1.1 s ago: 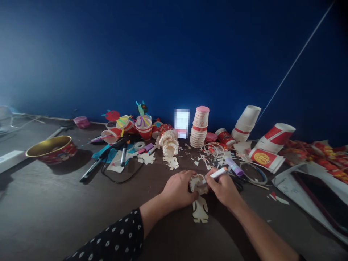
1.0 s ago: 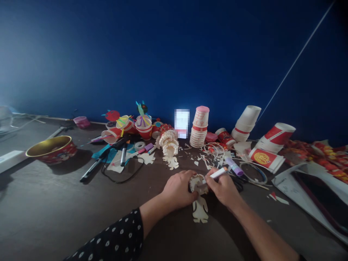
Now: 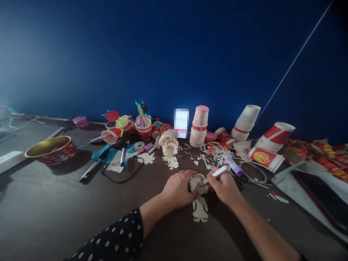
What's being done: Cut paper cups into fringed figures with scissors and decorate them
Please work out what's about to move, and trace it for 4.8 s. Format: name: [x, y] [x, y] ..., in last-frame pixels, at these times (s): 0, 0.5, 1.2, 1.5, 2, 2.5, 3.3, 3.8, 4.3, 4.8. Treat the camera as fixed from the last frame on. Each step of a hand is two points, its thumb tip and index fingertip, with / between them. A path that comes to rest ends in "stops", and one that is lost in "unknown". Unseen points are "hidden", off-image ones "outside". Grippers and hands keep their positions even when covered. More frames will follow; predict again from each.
white marker pen: [215, 175] [217, 174] [226, 170] [222, 171] [220, 174] [218, 177] stops
right hand: [208, 175]/[209, 181] [211, 173]/[213, 178] [220, 166]/[225, 172] [215, 167]/[219, 173] [213, 172]/[216, 177] [209, 178]/[212, 183] [209, 176]/[212, 182] stops

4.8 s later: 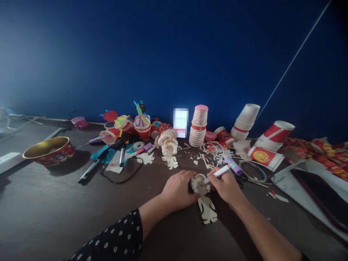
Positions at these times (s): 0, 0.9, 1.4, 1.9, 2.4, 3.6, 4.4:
white marker pen: [216, 175] [225, 170] [223, 170] [216, 176] stops
right hand: [208, 174]/[211, 180] [219, 165]/[222, 171] [215, 166]/[214, 172] [208, 177]/[211, 182] stops

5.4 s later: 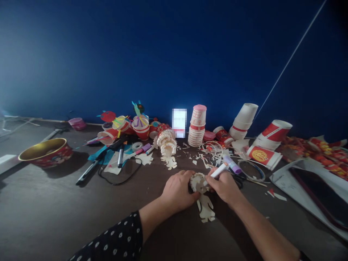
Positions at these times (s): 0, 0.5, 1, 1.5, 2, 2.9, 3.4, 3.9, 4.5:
white marker pen: [214, 175] [214, 175] [214, 175] [215, 174] [217, 173] [225, 168] [226, 167] [224, 168] [218, 171]
left hand: [198, 194]/[196, 174] [198, 194]/[195, 175] [198, 194]/[196, 174] [198, 194]/[196, 174] [198, 194]/[196, 174] [193, 190]/[194, 172] [184, 168]/[187, 168] [188, 168]/[188, 167] [185, 176]/[189, 174]
right hand: [206, 176]/[210, 183] [206, 176]/[209, 183] [205, 178]/[209, 183] [207, 178]/[210, 183] [209, 174]/[212, 179] [216, 165]/[221, 170] [216, 164]/[221, 168] [218, 163]/[219, 167] [211, 167]/[213, 173]

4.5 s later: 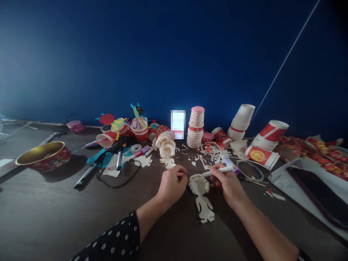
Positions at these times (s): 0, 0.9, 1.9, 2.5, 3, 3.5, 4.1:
left hand: [184, 177]/[187, 176] [192, 183]/[192, 177] [190, 182]/[193, 179] [190, 182]/[193, 179] [190, 182]/[193, 178] [190, 183]/[192, 178] [187, 176]/[190, 172]
right hand: [209, 168]/[212, 173] [203, 173]/[206, 178] [203, 173]/[204, 177] [204, 172]/[205, 177] [205, 171]/[207, 177] [206, 171]/[207, 177] [214, 166]/[215, 172]

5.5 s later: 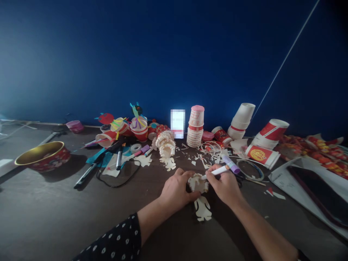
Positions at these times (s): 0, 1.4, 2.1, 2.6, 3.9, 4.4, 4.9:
left hand: [199, 194]/[195, 174] [198, 195]/[195, 175] [198, 196]/[195, 175] [198, 195]/[195, 175] [202, 194]/[193, 172] [187, 167]/[186, 176] [183, 170]/[186, 165]
right hand: [208, 171]/[209, 176] [208, 171]/[208, 176] [209, 172]/[209, 176] [209, 172]/[209, 176] [210, 165]/[210, 172] [211, 165]/[212, 171] [211, 165]/[213, 170]

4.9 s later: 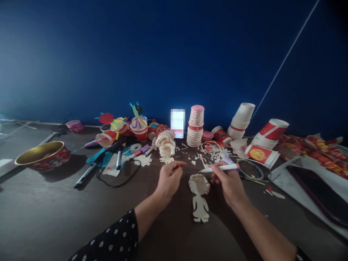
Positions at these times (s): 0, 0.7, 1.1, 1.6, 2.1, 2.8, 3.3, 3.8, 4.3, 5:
white marker pen: [219, 168] [215, 170] [212, 171] [211, 170] [209, 168] [208, 166] [212, 165] [202, 173] [205, 178] [206, 182]
white fringed paper cup figure: [200, 197] [200, 197] [200, 197] [200, 197] [200, 197] [200, 197] [200, 197] [201, 198] [201, 188] [179, 164]
left hand: [183, 169]/[186, 165] [190, 164]/[192, 171] [196, 170]/[198, 171] [196, 175]/[201, 174] [196, 173]/[199, 176] [193, 169]/[194, 165] [194, 186]/[187, 186] [198, 204]/[191, 202] [198, 190]/[194, 192] [189, 168]/[186, 170]
right hand: [211, 165]/[213, 170] [213, 167]/[212, 170] [210, 170]/[207, 172] [208, 167]/[206, 169] [215, 164]/[214, 163] [215, 162]/[216, 164] [217, 171]/[216, 169] [206, 176]/[213, 185] [207, 174]/[211, 179] [236, 164]/[237, 165]

